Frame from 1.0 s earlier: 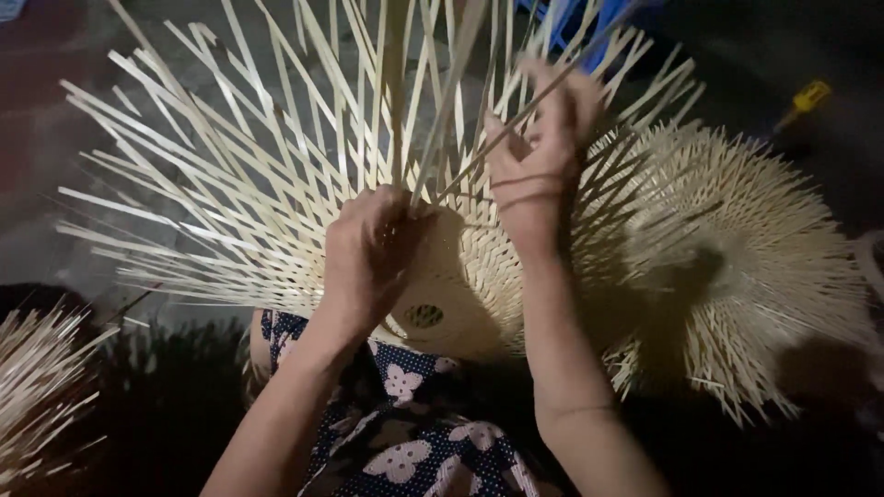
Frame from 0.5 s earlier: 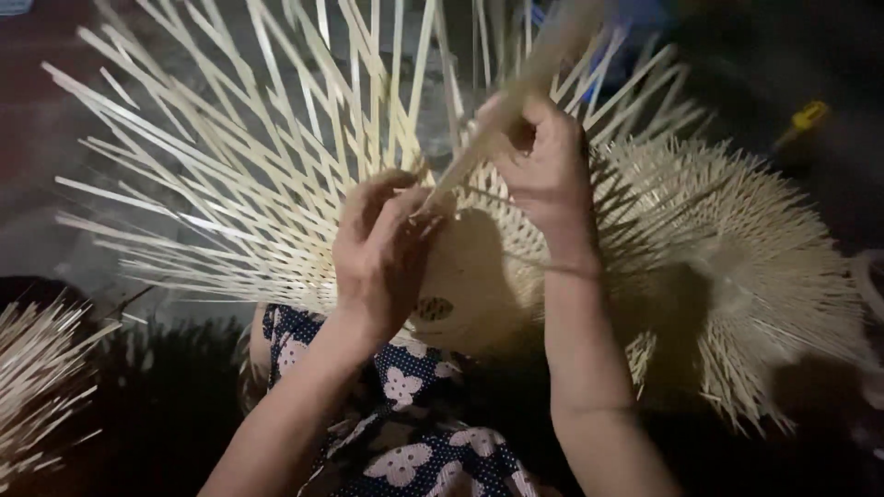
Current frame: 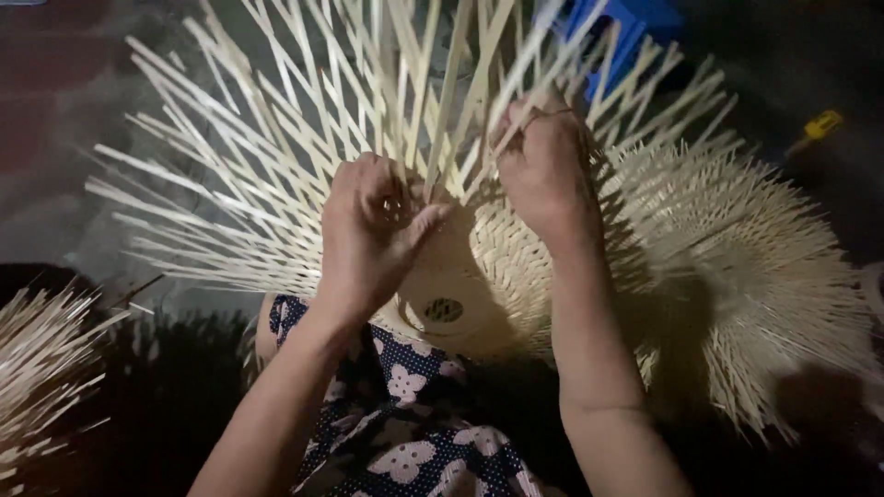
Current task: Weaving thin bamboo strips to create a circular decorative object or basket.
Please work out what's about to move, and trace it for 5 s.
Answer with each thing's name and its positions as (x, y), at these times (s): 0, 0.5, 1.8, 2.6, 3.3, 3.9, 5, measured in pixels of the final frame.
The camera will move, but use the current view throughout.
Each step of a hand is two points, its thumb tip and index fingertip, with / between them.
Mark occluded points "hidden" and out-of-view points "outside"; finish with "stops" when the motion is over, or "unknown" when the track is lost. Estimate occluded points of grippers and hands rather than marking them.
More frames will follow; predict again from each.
left hand: (443, 214)/(404, 202) (444, 214)/(415, 202) (450, 224)/(435, 213) (459, 222)/(453, 215) (454, 226)/(440, 225) (472, 235)/(471, 231) (458, 225)/(435, 234)
right hand: (495, 124)/(495, 120) (479, 169)/(477, 134) (497, 136)/(490, 99) (486, 174)/(503, 108) (474, 232)/(463, 196) (454, 180)/(470, 151) (513, 121)/(512, 100)

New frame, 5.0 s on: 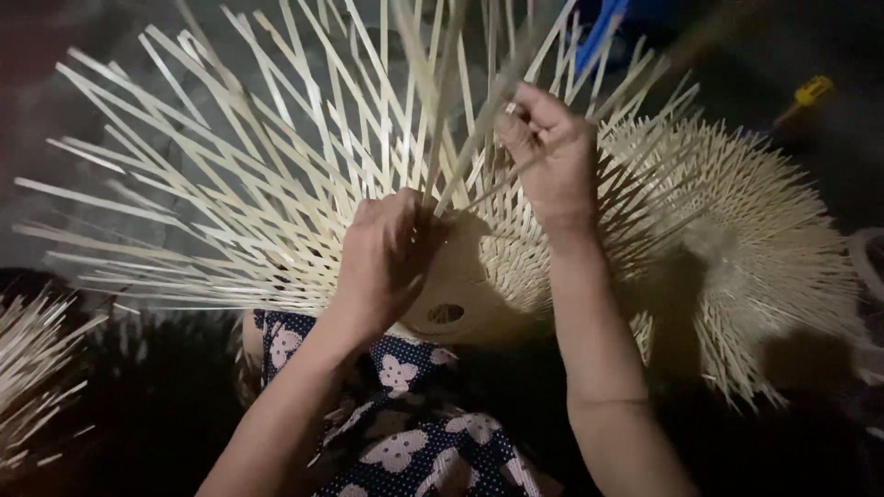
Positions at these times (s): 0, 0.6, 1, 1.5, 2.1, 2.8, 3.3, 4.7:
left hand: (445, 224)/(421, 235) (442, 206)/(408, 146) (444, 232)/(418, 228) (466, 228)/(468, 226) (463, 228)/(468, 217) (448, 221)/(425, 206) (442, 222)/(431, 215) (429, 221)/(403, 203)
right hand: (494, 119)/(492, 98) (499, 127)/(492, 119) (488, 127)/(506, 104) (489, 132)/(500, 125) (443, 175)/(467, 152) (490, 182)/(481, 141) (471, 119)/(477, 89) (486, 150)/(490, 144)

